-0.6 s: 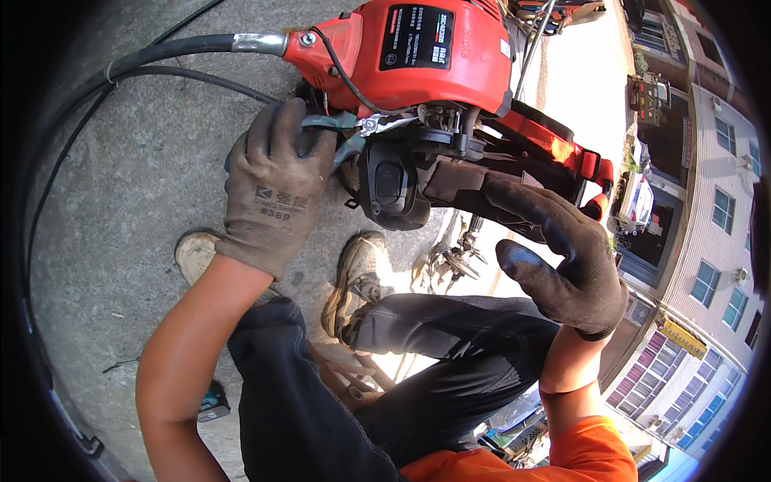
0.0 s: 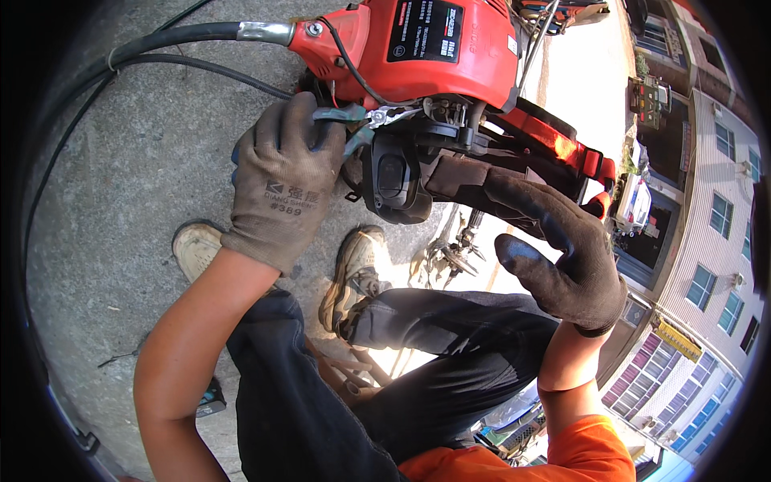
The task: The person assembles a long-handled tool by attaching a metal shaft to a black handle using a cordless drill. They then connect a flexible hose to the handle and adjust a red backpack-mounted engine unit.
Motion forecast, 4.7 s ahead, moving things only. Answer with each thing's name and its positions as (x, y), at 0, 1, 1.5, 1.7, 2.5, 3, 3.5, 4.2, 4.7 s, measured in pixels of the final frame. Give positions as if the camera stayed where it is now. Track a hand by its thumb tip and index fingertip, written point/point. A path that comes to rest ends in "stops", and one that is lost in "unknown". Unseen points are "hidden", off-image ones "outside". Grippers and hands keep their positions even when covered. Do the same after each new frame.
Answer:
green-handled needle-nose pliers: (365, 119) (341, 122) (233, 183) (181, 195) (184, 337) (184, 337) (184, 337) (184, 337) (149, 306)
left hand: (315, 153)/(326, 130) (299, 154)/(316, 124) (226, 219)/(217, 203) (192, 225)/(173, 206) (148, 366)/(123, 354) (161, 408)/(137, 399) (169, 408)/(144, 399) (161, 335)/(132, 322) (151, 288)/(123, 275)
right hand: (500, 253)/(501, 186) (492, 246)/(490, 179) (516, 240)/(516, 174) (546, 247)/(543, 180) (570, 309)/(556, 275) (515, 405)/(509, 365) (519, 415)/(516, 368) (604, 177)/(576, 153) (548, 159)/(542, 129)

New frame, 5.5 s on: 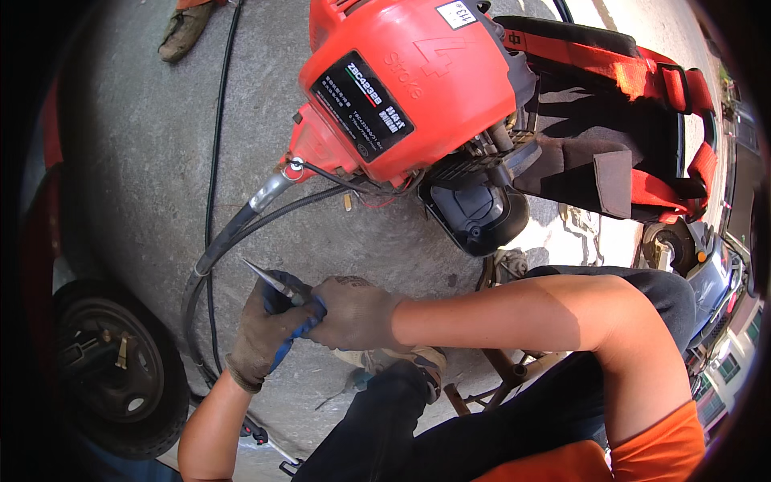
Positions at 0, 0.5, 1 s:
green-handled needle-nose pliers: (287, 290) (629, 250) (536, 171)
red backpack engine unit with flexible hose: (410, 90) (390, 81) (397, 72)
left hand: (309, 307)/(301, 285) (262, 209)/(253, 180) (311, 188)/(307, 178)
right hand: (309, 332)/(327, 317) (401, 303)/(403, 279) (553, 164)/(564, 165)

